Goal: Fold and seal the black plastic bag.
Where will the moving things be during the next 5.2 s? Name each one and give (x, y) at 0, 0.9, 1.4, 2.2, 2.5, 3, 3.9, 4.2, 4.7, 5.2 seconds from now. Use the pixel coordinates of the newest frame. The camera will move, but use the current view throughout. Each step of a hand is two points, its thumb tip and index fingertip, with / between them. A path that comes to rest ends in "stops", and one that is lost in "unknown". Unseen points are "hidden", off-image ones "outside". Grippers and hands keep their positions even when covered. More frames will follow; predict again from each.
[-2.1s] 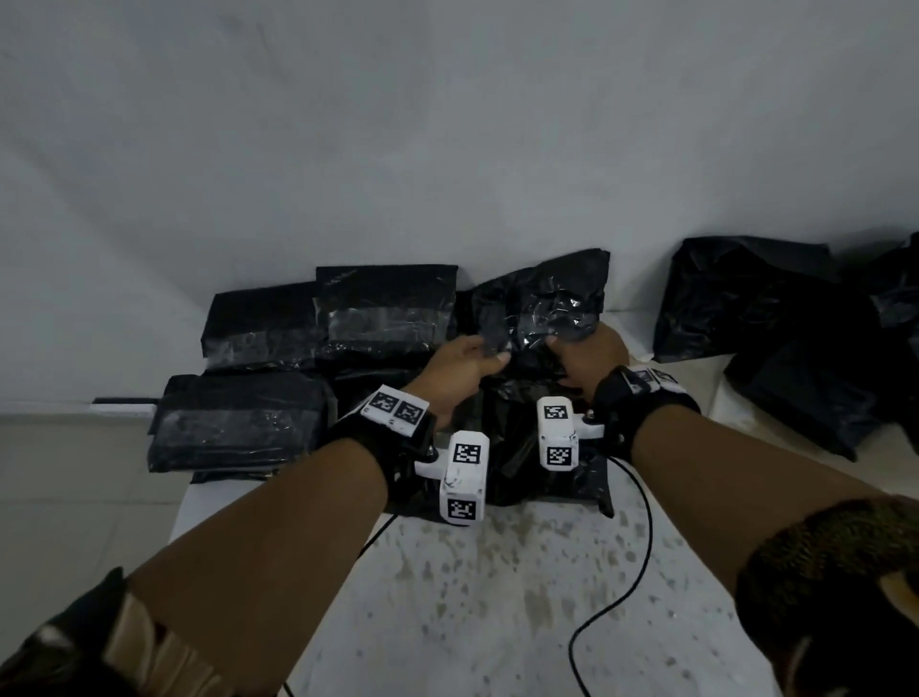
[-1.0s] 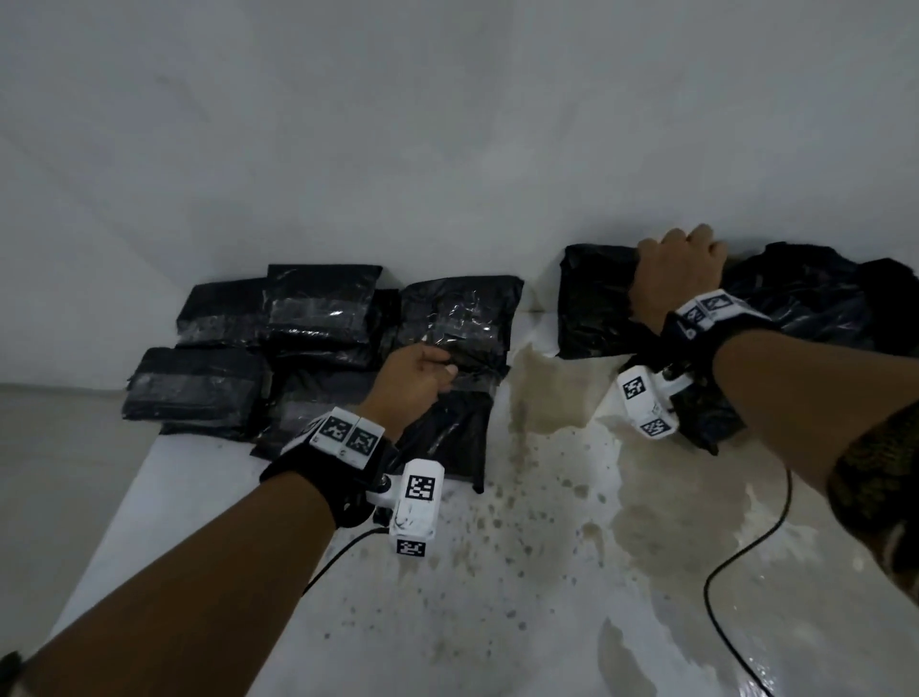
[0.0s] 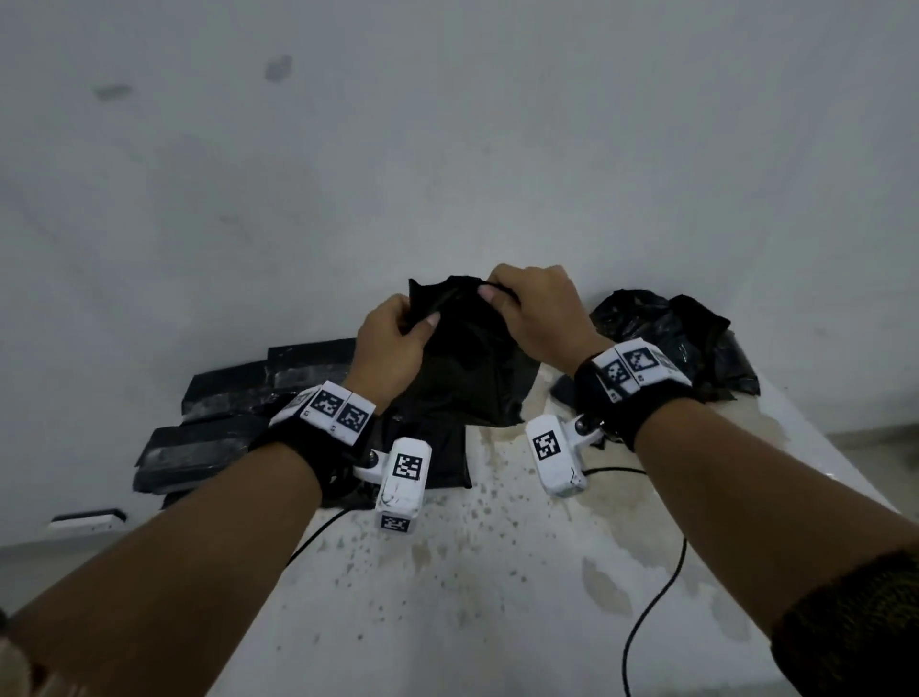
black plastic bag package: (465, 352) (476, 356) (507, 385) (448, 493) (455, 563) (444, 592) (445, 574) (445, 585) stops
left hand: (435, 313)/(427, 318) (457, 292)/(459, 289) (464, 300)/(453, 304) (410, 452)/(417, 458) (401, 521)/(409, 522) (380, 534)/(381, 539) (388, 545)/(391, 517) (356, 546)/(373, 541) (364, 514)/(360, 525) (386, 575)/(378, 574)
right hand: (484, 287)/(501, 303) (558, 364)/(593, 363) (616, 309)/(617, 320) (481, 441)/(472, 441) (473, 507)/(471, 516) (477, 517)/(491, 535) (481, 523)/(470, 511) (502, 530)/(486, 524) (463, 531)/(490, 512) (475, 553)/(493, 519)

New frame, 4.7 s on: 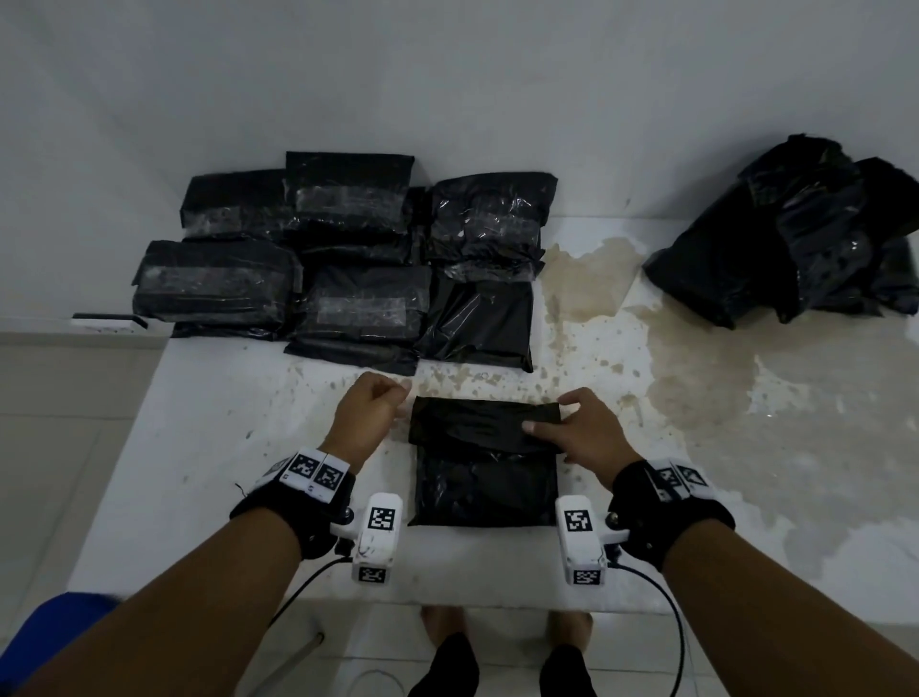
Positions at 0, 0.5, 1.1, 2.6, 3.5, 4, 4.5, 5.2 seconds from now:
black plastic bag package: (485, 463) (483, 468) (486, 471) (485, 465) (511, 455) (549, 450) (626, 479) (625, 474)
left hand: (409, 386)/(403, 395) (429, 450)/(421, 449) (441, 448)/(415, 462) (445, 452)/(427, 453) (466, 444)/(450, 442) (513, 445)/(493, 440) (574, 472)/(544, 447) (640, 482)/(595, 458)
right hand: (524, 423)/(555, 405) (530, 445)/(554, 410) (531, 439)/(569, 456) (530, 448)/(577, 467) (555, 444)/(575, 466) (603, 435)/(628, 453) (681, 470)/(718, 487) (798, 456)/(811, 416)

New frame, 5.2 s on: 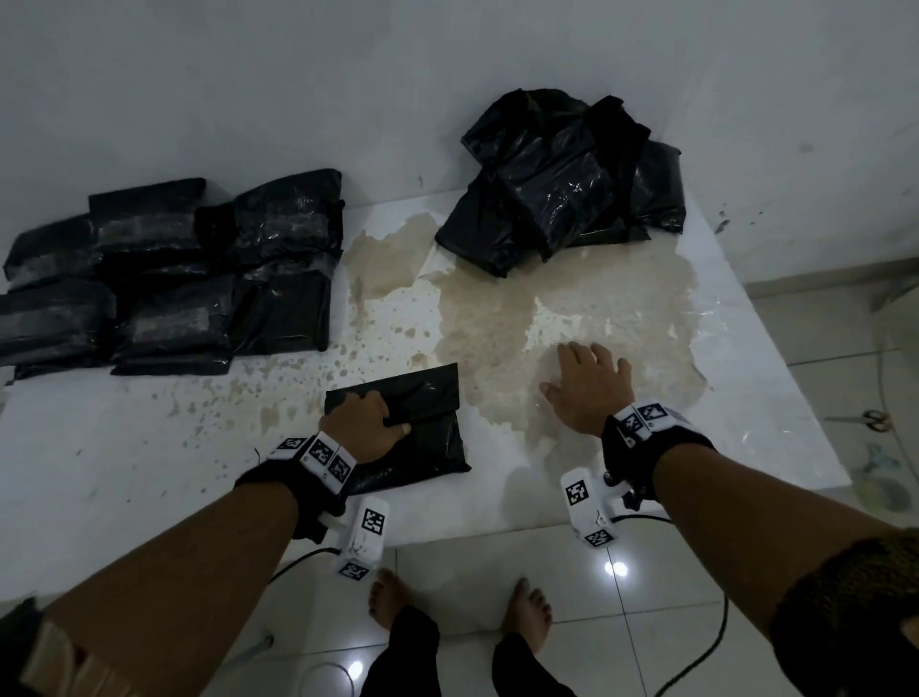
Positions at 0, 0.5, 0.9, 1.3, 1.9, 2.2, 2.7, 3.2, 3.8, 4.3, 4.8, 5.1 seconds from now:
left hand: (410, 430)/(380, 416) (416, 430)/(386, 422) (425, 424)/(402, 436) (424, 434)/(397, 442) (425, 428)/(387, 411) (425, 429)/(389, 414) (423, 431)/(384, 417) (423, 430)/(382, 408) (420, 430)/(384, 407) (418, 430)/(382, 410) (420, 428)/(387, 414) (419, 430)/(389, 423)
right hand: (546, 380)/(567, 342) (708, 449)/(716, 426) (705, 497)/(720, 457) (689, 453)/(708, 426) (691, 443)/(717, 420) (713, 426)/(721, 419) (677, 446)/(711, 418) (704, 422)/(699, 389) (696, 409)/(685, 395) (709, 399)/(696, 405) (714, 405)/(704, 379) (732, 402)/(716, 406)

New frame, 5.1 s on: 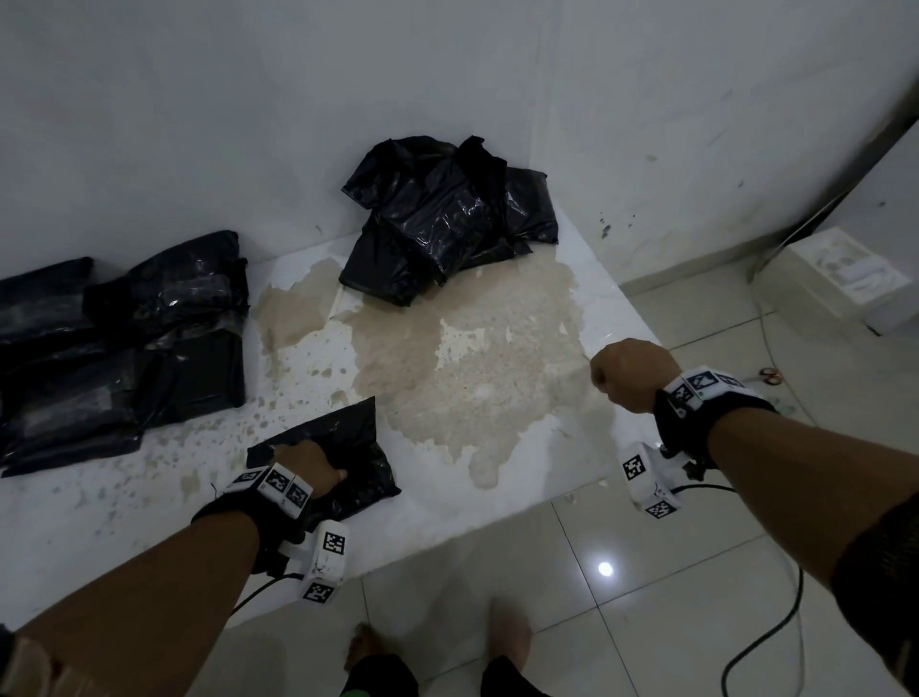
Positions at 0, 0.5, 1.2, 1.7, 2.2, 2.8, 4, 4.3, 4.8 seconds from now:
black plastic bag package: (336, 457) (338, 460) (328, 458) (308, 480) (308, 480) (308, 480) (302, 471) (309, 470) (312, 469)
strip of clear tape: (592, 395) (601, 436) (527, 468) (282, 454) (243, 374) (302, 426) (304, 465) (310, 470) (314, 473)
left hand: (346, 464)/(316, 464) (339, 474)/(333, 439) (339, 504)/(347, 463) (251, 407)/(265, 369) (206, 420)/(203, 418) (252, 432)/(255, 439) (265, 469)/(262, 478) (274, 475)/(269, 484) (274, 486)/(273, 490)
right hand: (612, 379)/(602, 386) (623, 414)/(613, 421) (526, 425)/(534, 426) (276, 390)/(281, 386) (269, 335)/(288, 335) (343, 399)/(351, 395) (334, 443)/(362, 442) (340, 449)/(368, 448) (343, 451)/(372, 446)

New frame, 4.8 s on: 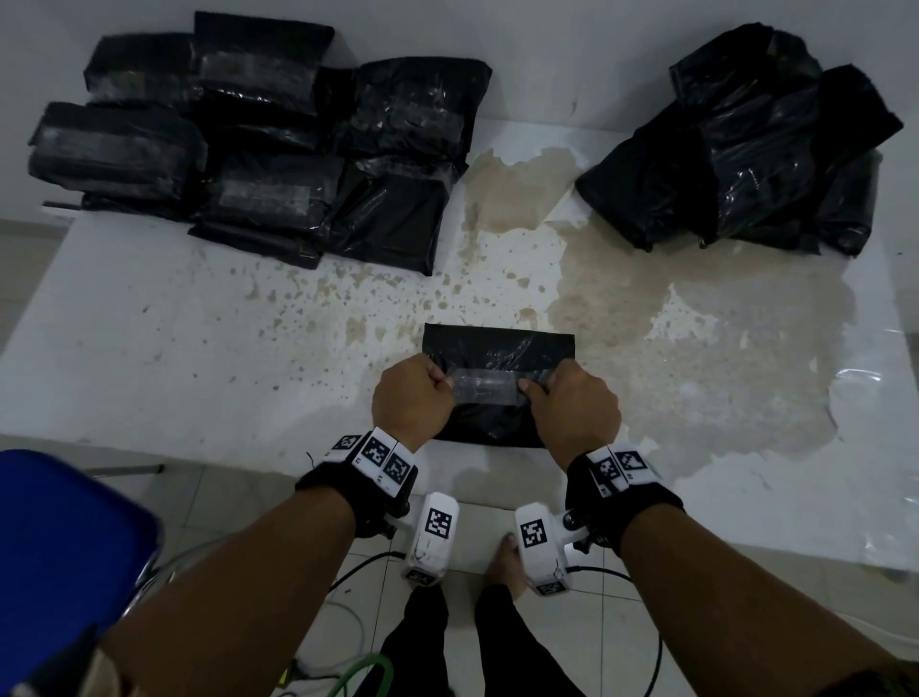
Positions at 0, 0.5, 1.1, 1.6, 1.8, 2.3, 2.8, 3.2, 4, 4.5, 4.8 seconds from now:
black plastic bag package: (495, 385) (498, 386) (507, 384) (509, 382) (510, 385) (516, 382) (501, 249) (416, 87) (382, 93) stops
black plastic bag package: (752, 137) (752, 137) (752, 137) (752, 137) (752, 137) (752, 137) (752, 137) (752, 137) (752, 137) (744, 128) (725, 138)
strip of clear tape: (487, 387) (492, 385) (507, 383) (510, 382) (509, 384) (516, 379) (506, 243) (419, 92) (384, 88) stops
left hand: (443, 379)/(441, 381) (449, 376)/(423, 364) (459, 372)/(437, 372) (500, 371)/(431, 361) (496, 384)/(430, 359) (463, 360)/(448, 371) (440, 224)/(437, 242) (309, 186)/(315, 206) (336, 155)/(329, 155) (504, 173)/(494, 176) (526, 190)/(513, 193)
right hand: (525, 380)/(556, 389) (538, 376)/(572, 390) (557, 368)/(559, 389) (526, 373)/(560, 391) (523, 393)/(556, 387) (553, 373)/(560, 396) (530, 291)/(531, 280) (429, 143)/(436, 145) (433, 108)/(476, 135) (700, 165)/(731, 182) (754, 131)/(727, 220)

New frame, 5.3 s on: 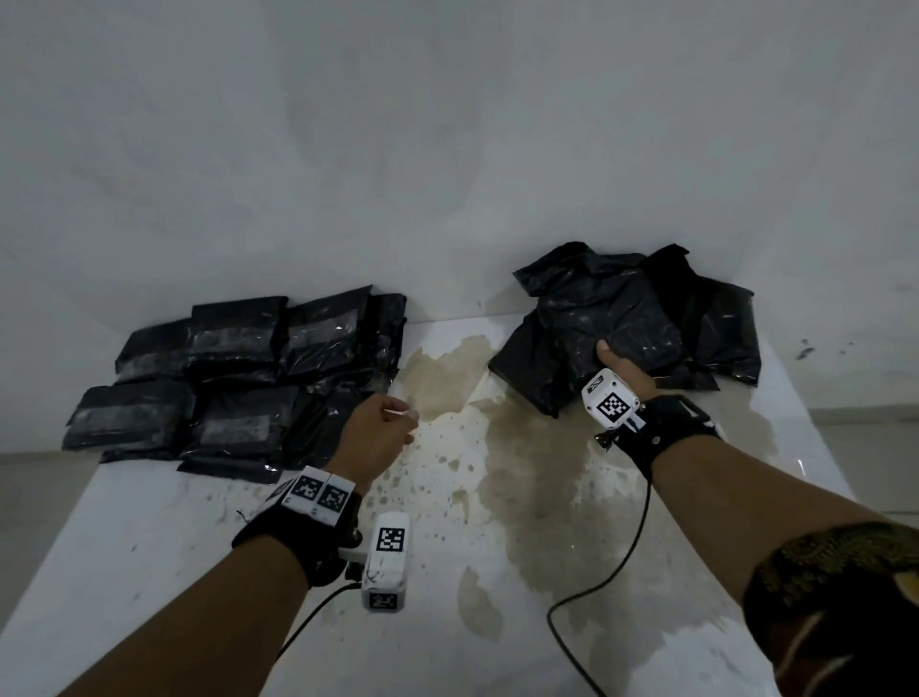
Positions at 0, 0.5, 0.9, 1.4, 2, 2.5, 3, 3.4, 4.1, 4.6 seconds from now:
black plastic bag package: (600, 306) (517, 292) (361, 342) (334, 491) (370, 551) (368, 554) (368, 551) (374, 548) (374, 563) (377, 567)
left hand: (416, 408)/(409, 410) (446, 346)/(422, 325) (288, 406)/(278, 359) (259, 544)/(266, 493) (306, 541)/(302, 516) (307, 537)/(307, 514) (307, 543)/(316, 497) (318, 511)/(327, 485) (317, 530)/(325, 496) (322, 534)/(335, 497)
right hand: (597, 342)/(586, 358) (500, 372)/(488, 363) (349, 420)/(375, 407) (303, 554)/(322, 521) (359, 499)/(382, 475) (375, 473)/(377, 477) (382, 469)/(384, 473) (349, 486)/(359, 482) (316, 484)/(341, 481) (314, 499)/(341, 492)

